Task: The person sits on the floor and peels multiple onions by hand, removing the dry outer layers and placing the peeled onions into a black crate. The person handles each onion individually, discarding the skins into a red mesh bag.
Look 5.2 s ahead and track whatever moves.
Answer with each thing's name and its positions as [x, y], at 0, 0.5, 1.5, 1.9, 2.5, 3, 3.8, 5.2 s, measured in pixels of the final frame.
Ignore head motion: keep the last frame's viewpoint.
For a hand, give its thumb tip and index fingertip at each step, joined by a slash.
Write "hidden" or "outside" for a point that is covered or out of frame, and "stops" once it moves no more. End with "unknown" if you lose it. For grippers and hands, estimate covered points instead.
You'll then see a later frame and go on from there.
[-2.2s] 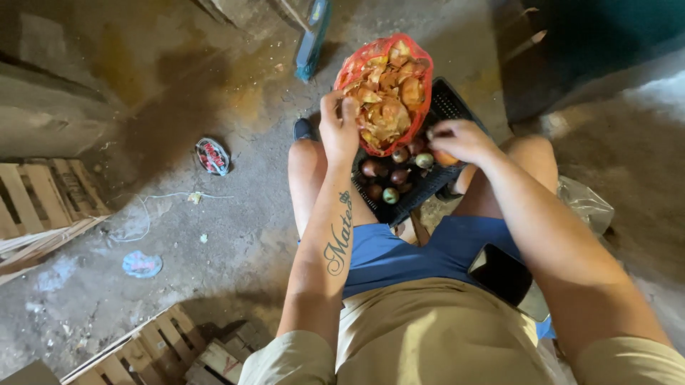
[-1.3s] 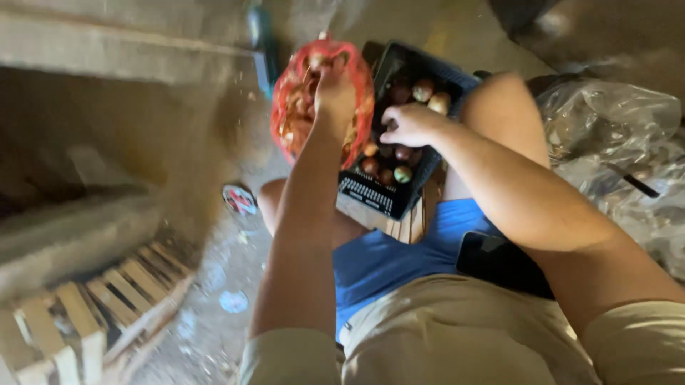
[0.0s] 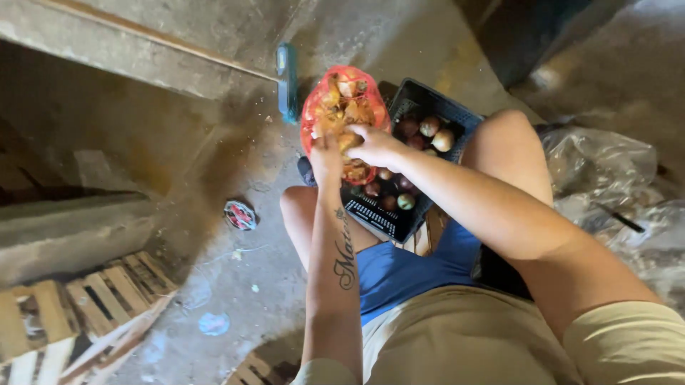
pale yellow onion: [348, 140] [367, 123] [355, 135] [362, 139] [386, 126] [430, 145] [404, 106] [404, 106]
left hand: [331, 131]/[325, 127] [351, 149]/[332, 114] [325, 140]/[326, 130] [343, 146]/[330, 132] [315, 143]/[318, 140] [326, 148]/[301, 133] [342, 99]/[351, 85] [313, 126]/[311, 118]
right hand: [341, 154]/[346, 127] [351, 106]/[365, 121] [331, 125]/[333, 125] [335, 124]/[349, 139] [372, 129]/[372, 114] [410, 125]/[431, 138] [387, 146]/[384, 132] [337, 131]/[346, 109]

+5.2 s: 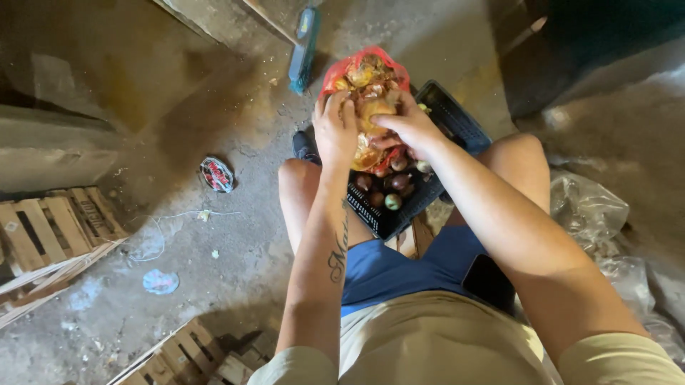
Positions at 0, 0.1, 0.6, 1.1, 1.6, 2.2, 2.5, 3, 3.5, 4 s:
red mesh bag of onions: [365, 105] [365, 105] [365, 105] [365, 105] [365, 105] [370, 108] [368, 110] [348, 113] [364, 111] [367, 111]
large copper onion: [376, 115] [377, 116] [361, 121] [385, 121] [414, 139] [440, 150] hidden hidden hidden hidden
left hand: [347, 104]/[347, 96] [356, 113]/[354, 101] [375, 128]/[356, 108] [361, 114]/[356, 105] [359, 113]/[345, 100] [365, 152]/[366, 143] [357, 113]/[335, 96] [347, 129]/[336, 116] [350, 118]/[339, 106] [357, 104]/[348, 110]
right hand: [370, 117]/[383, 96] [380, 111]/[392, 97] [378, 106]/[380, 101] [380, 105]/[387, 104] [404, 120]/[400, 112] [426, 140]/[442, 137] [434, 135]/[455, 116] [416, 136]/[421, 114] [396, 136]/[390, 120] [363, 126]/[378, 106]

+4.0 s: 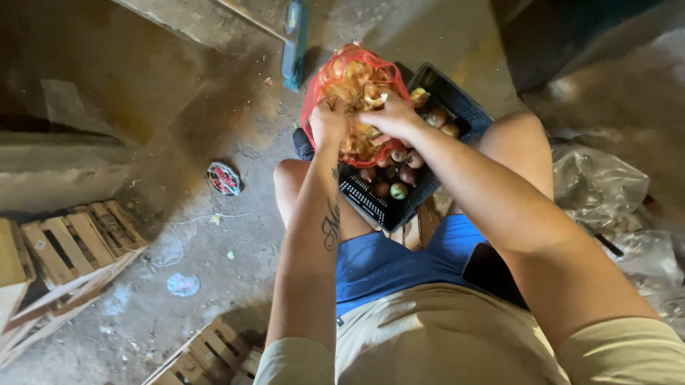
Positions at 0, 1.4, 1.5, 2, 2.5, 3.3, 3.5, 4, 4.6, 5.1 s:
red mesh bag of onions: [355, 105] [344, 115] stops
golden onion: hidden [352, 126] [357, 125] [361, 117] [357, 111] [345, 124] [348, 121] [351, 122] [351, 130] [346, 133]
left hand: [345, 99]/[338, 106] [333, 110]/[343, 113] [334, 113]/[343, 115] [368, 119]/[354, 104] [351, 110]/[346, 99] [326, 110]/[336, 116] [325, 113]/[341, 110] [340, 114]/[346, 110] [346, 120]/[350, 113] [326, 115]/[334, 111]
right hand: [349, 121]/[364, 98] [344, 153]/[332, 109] [344, 143]/[346, 114] [368, 91]/[379, 103] [355, 91]/[360, 105] [348, 103]/[364, 117] [345, 103]/[356, 107] [357, 101]/[363, 104] [346, 111]/[359, 115] [339, 116]/[363, 123]

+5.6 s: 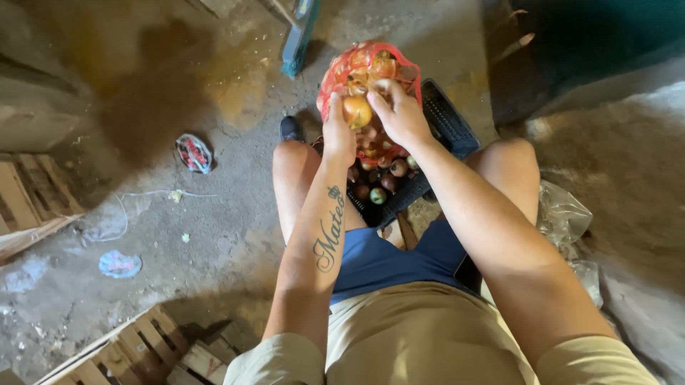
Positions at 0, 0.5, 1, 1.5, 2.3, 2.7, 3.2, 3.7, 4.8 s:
golden onion: [356, 111] [372, 128] [438, 143] hidden hidden hidden hidden hidden hidden
round orange onion: hidden hidden hidden hidden hidden hidden [470, 60] [457, 55] [419, 104]
left hand: [337, 98]/[353, 108] [351, 102]/[361, 105] [362, 122]/[361, 107] [363, 140]/[353, 121] [394, 139]/[401, 121] [392, 128]/[400, 110] [375, 121]/[368, 79] [364, 119]/[368, 88] [357, 106]/[358, 108]
right hand: [369, 95]/[374, 92] [364, 107]/[366, 106] [432, 132]/[436, 140] [414, 104]/[414, 106] [400, 143]/[413, 137] [409, 150]/[407, 143] [390, 119]/[391, 89] [389, 121]/[394, 94] [387, 135]/[388, 113]

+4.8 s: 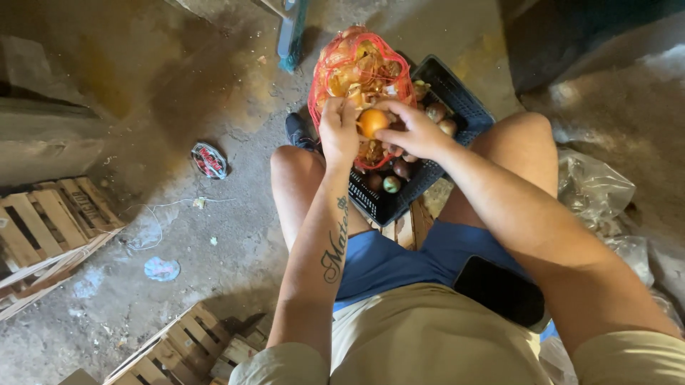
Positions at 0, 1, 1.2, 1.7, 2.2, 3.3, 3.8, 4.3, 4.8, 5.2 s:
round orange onion: [374, 123] [414, 106] [445, 106] [504, 55] stops
small yellow onion: hidden hidden hidden hidden hidden [382, 108] [361, 118] [346, 127] [369, 120] [357, 123]
left hand: [345, 102]/[348, 104] [376, 109]/[383, 101] [357, 101]/[363, 93] [366, 127]/[373, 107] [366, 117]/[373, 107] [358, 111]/[358, 84] [374, 134]/[361, 101] [334, 104]/[336, 107] [388, 119]/[375, 97] [351, 106]/[348, 105]
right hand: [377, 133]/[377, 107] [404, 112]/[396, 98] [427, 88]/[421, 92] [415, 94]/[421, 81] [400, 136]/[401, 136] [375, 126]/[375, 102] [384, 113]/[375, 108] [374, 131]/[371, 107] [372, 145]/[375, 107] [377, 144]/[379, 97]

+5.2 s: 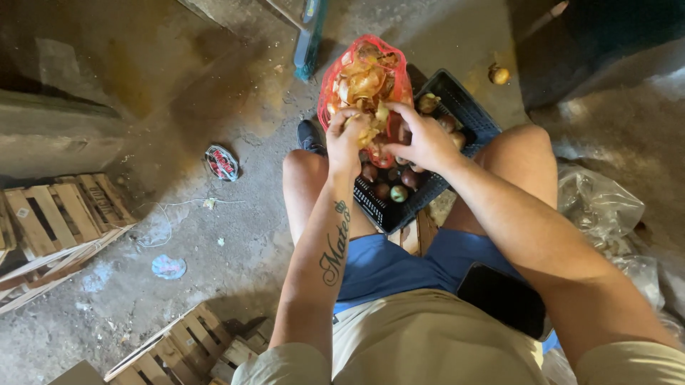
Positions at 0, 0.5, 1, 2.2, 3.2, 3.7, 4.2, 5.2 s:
red mesh bag of onions: [364, 94] [364, 94] [364, 94] [365, 99] [379, 98] [365, 92] stops
small yellow onion: [367, 130] [384, 147] [431, 136] [437, 156] hidden hidden hidden hidden
yellow onion with loose skin: hidden hidden hidden hidden hidden hidden [363, 99] [387, 127]
left hand: [361, 115]/[359, 114] [352, 116]/[363, 119] [376, 122]/[370, 114] [412, 153]/[412, 152] [368, 103]/[372, 100] [355, 72]/[366, 57] [369, 103]/[362, 65] [381, 129]/[373, 116]
right hand: [385, 151]/[389, 106] [372, 164]/[370, 124] [422, 128]/[421, 117] [424, 135]/[438, 116] [411, 105]/[426, 123] [407, 102]/[414, 112] [396, 104]/[400, 82] [386, 124]/[390, 125]

